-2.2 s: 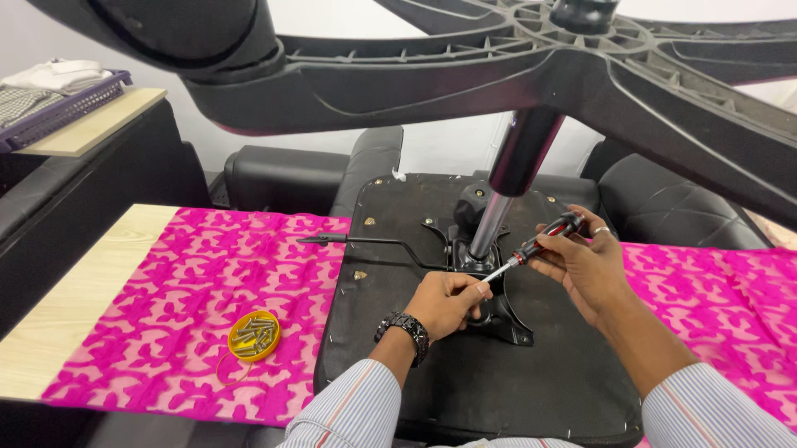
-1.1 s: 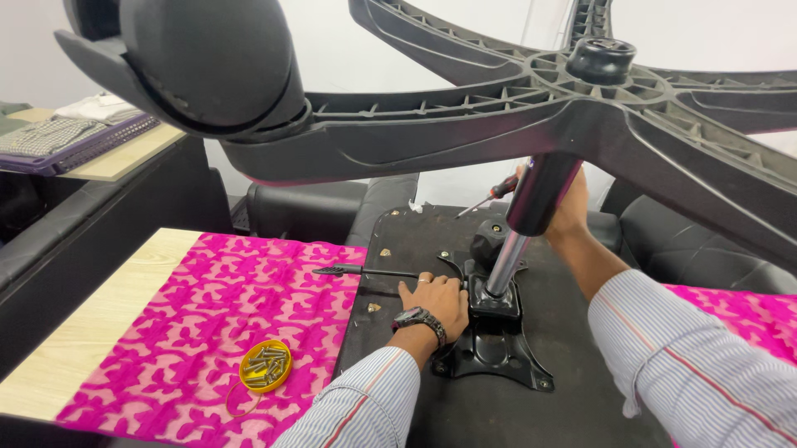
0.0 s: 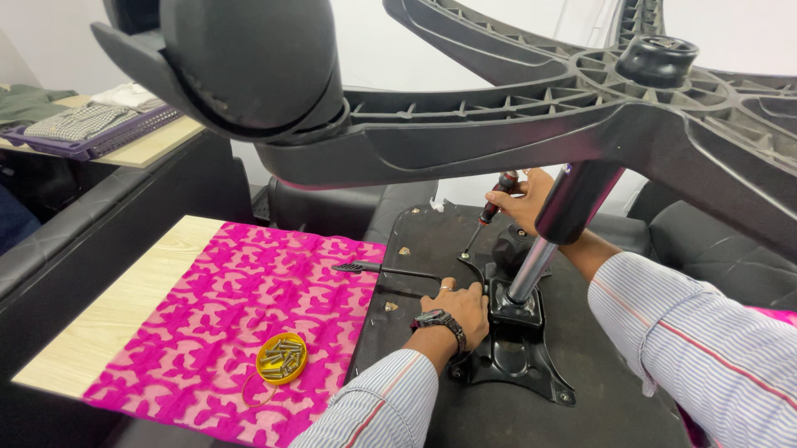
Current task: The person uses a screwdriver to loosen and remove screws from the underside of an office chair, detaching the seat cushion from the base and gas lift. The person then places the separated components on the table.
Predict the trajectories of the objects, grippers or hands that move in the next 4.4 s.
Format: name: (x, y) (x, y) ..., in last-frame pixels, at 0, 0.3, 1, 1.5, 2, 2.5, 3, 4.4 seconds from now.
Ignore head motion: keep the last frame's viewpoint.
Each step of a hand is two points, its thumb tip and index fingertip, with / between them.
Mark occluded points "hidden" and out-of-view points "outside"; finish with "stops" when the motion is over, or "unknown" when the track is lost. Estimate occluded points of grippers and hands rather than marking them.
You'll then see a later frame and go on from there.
left hand: (482, 311)/(475, 306) (482, 312)/(475, 304) (494, 232)/(473, 211) (497, 218)/(484, 199) (504, 222)/(491, 202) (499, 219)/(490, 203) (496, 219)/(487, 203) (464, 250)/(464, 245)
right hand: (490, 194)/(507, 181) (486, 195)/(502, 186) (483, 199)/(488, 196) (593, 188)/(548, 201) (605, 183)/(551, 190) (616, 177)/(556, 190) (628, 183)/(569, 187) (481, 207)/(484, 193)

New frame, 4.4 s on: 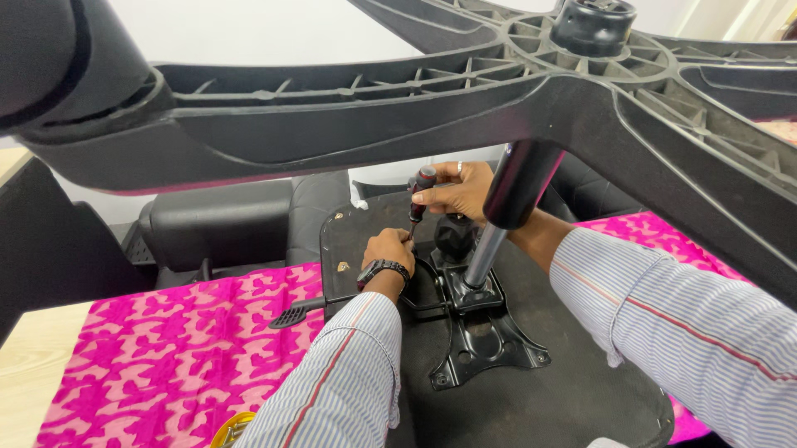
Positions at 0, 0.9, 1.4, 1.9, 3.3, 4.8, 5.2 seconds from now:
right hand: (421, 196)/(418, 180) (424, 192)/(419, 177) (421, 191)/(424, 162) (422, 187)/(427, 182) (425, 184)/(420, 165) (425, 182)/(423, 164) (427, 183)/(429, 172)

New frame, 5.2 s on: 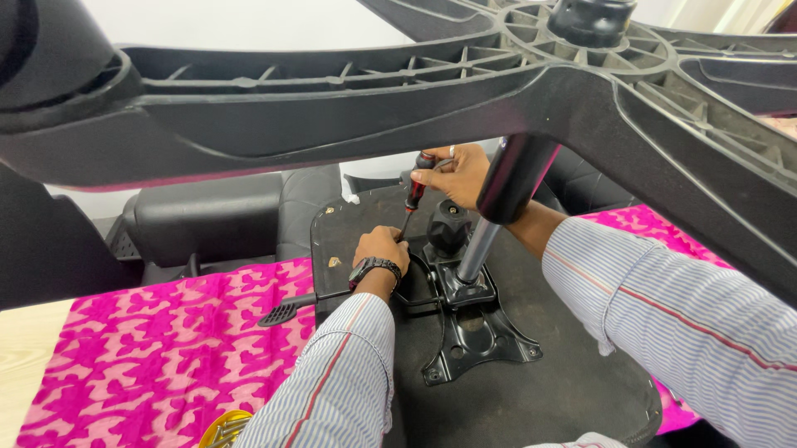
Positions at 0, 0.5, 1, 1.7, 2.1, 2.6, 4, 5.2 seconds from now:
left hand: (405, 244)/(400, 236) (407, 243)/(400, 232) (406, 243)/(401, 232) (405, 243)/(399, 232) (407, 243)/(399, 232) (407, 244)/(399, 233) (407, 237)/(399, 213) (428, 200)/(412, 190)
right hand: (419, 175)/(420, 164) (417, 172)/(427, 162) (418, 170)/(418, 156) (418, 176)/(412, 142) (420, 174)/(418, 142) (418, 175)/(416, 148) stops

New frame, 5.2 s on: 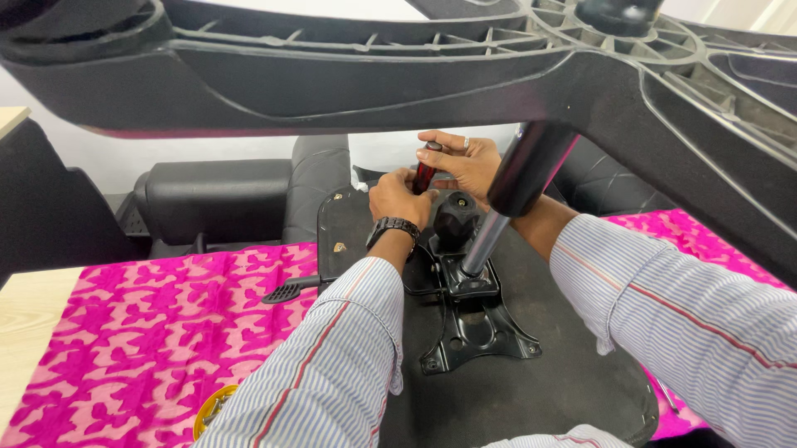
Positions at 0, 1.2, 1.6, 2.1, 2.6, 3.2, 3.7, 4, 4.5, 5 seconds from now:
left hand: (435, 194)/(420, 182) (436, 192)/(422, 176) (432, 195)/(416, 175) (434, 196)/(424, 184) (435, 197)/(424, 185) (435, 199)/(421, 189) (434, 198)/(413, 189) (430, 196)/(423, 185) (416, 219)/(408, 205) (410, 249)/(398, 246)
right hand: (425, 156)/(421, 140) (426, 154)/(420, 143) (425, 152)/(421, 142) (429, 152)/(426, 141) (428, 154)/(423, 139) (426, 160)/(421, 140) (427, 157)/(420, 138) (427, 156)/(423, 139) (426, 162)/(422, 139) (419, 168)/(431, 126)

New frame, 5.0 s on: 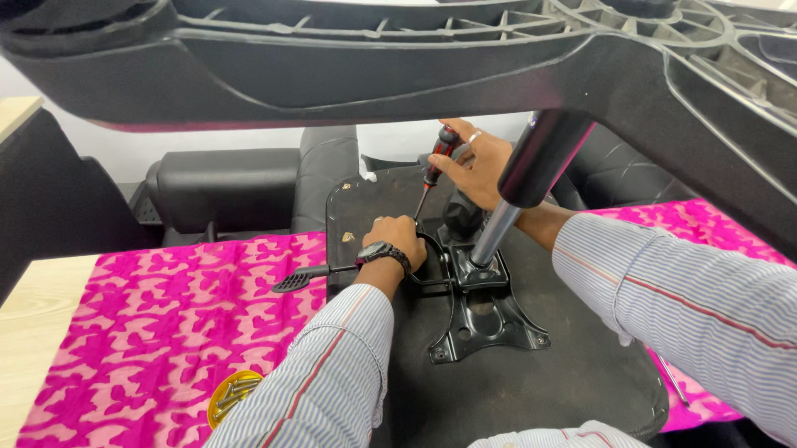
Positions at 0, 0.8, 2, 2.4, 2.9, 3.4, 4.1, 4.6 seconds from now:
right hand: (430, 159)/(442, 116) (434, 148)/(435, 133) (436, 148)/(442, 136) (436, 148)/(439, 134) (438, 147)/(442, 133) (436, 148)/(437, 132) (439, 148)/(442, 133) (437, 145)/(436, 126)

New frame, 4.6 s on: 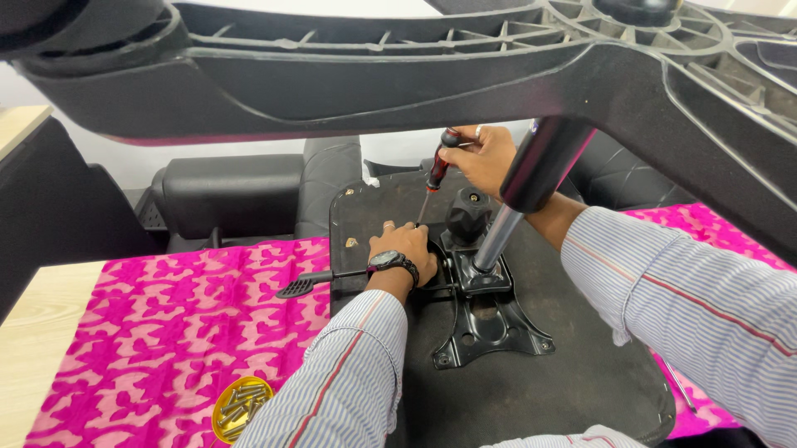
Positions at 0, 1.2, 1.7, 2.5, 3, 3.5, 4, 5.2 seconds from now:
red and black screwdriver: (438, 171) (442, 170) (438, 173) (440, 172) (493, 182) (598, 285) (565, 349) (572, 230)
left hand: (430, 258)/(421, 239) (430, 257)/(421, 240) (429, 257)/(421, 241) (430, 259)/(421, 241) (428, 257)/(418, 240) (428, 251)/(422, 243) (412, 240)/(416, 233) (413, 245)/(413, 237)
right hand: (439, 150)/(438, 131) (446, 145)/(448, 128) (439, 152)/(447, 134) (442, 153)/(449, 139) (559, 157)/(557, 147) (593, 242)/(575, 251) (526, 288)/(530, 307) (510, 202)/(539, 177)

